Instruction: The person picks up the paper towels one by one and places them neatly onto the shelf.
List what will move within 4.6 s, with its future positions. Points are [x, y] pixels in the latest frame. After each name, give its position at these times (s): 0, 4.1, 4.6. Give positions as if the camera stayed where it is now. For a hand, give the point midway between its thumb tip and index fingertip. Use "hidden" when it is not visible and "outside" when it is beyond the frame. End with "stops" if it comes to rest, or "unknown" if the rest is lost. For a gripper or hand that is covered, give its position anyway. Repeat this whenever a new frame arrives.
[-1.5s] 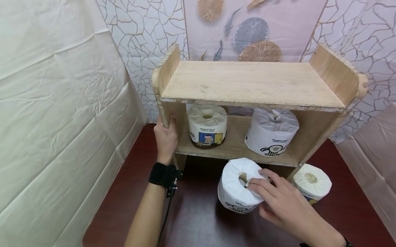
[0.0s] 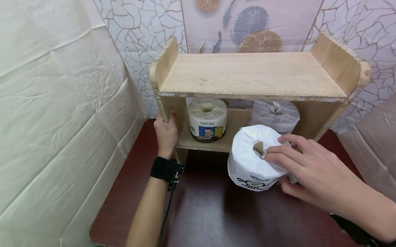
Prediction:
white wrapped toilet paper roll with black cartoon print: [257, 158] [308, 44] [306, 42]
right hand: [279, 165] [324, 40] [318, 28]

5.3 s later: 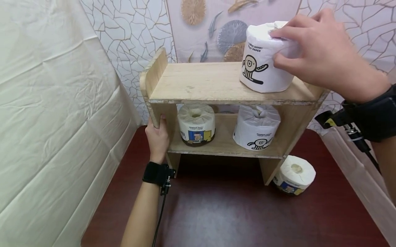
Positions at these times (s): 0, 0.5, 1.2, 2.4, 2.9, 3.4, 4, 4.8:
white wrapped toilet paper roll with black cartoon print: [271, 58] [270, 58] [273, 57] [272, 59] [273, 59] [277, 52] [275, 51] [277, 47]
right hand: [280, 45] [278, 47] [298, 25] [290, 44] [290, 46] [291, 41] [288, 38] [290, 30]

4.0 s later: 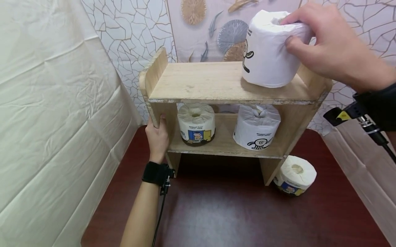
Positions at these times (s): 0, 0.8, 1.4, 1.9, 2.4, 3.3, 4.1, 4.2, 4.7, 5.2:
white wrapped toilet paper roll with black cartoon print: [275, 50] [277, 46] [275, 49] [273, 50] [271, 52] [270, 55] [269, 57] [270, 57] stops
right hand: [288, 37] [290, 29] [287, 31] [281, 33] [275, 35] [271, 39] [268, 39] [269, 39] [279, 35] [285, 36]

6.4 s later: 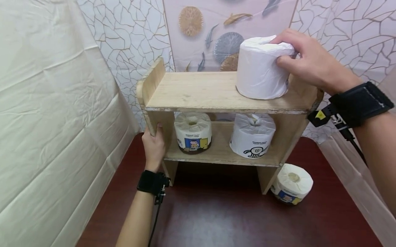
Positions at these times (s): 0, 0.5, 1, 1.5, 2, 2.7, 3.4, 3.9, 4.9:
white wrapped toilet paper roll with black cartoon print: [264, 68] [264, 68] [265, 67] [267, 64] [266, 63] [268, 61] [270, 60] [269, 59] [264, 67]
right hand: [277, 56] [275, 57] [275, 57] [276, 54] [274, 49] [273, 45] [274, 41] [273, 38] [267, 47]

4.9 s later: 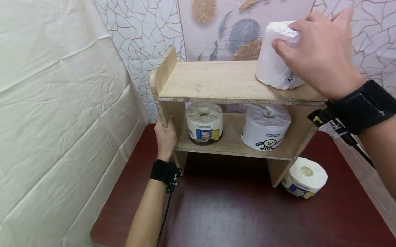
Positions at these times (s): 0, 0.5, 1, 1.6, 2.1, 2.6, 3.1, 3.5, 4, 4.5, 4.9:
white wrapped toilet paper roll with black cartoon print: [283, 56] [286, 55] [289, 55] [289, 55] [289, 55] [291, 55] [289, 55] [289, 52] [285, 50] [284, 47] [284, 50]
right hand: [287, 33] [300, 21] [326, 15] [313, 32] [309, 34] [311, 33] [314, 32] [314, 31] [306, 31] [307, 26] [305, 30]

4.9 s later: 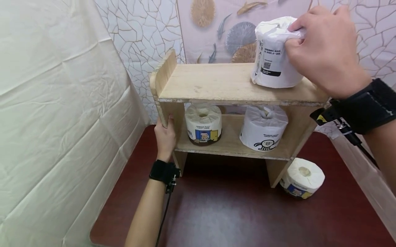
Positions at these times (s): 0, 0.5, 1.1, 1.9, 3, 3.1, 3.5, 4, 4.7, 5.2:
right hand: [299, 34] [296, 40] [300, 40] [320, 33] [303, 41] [304, 41] [302, 42] [303, 45] [300, 33] [292, 34]

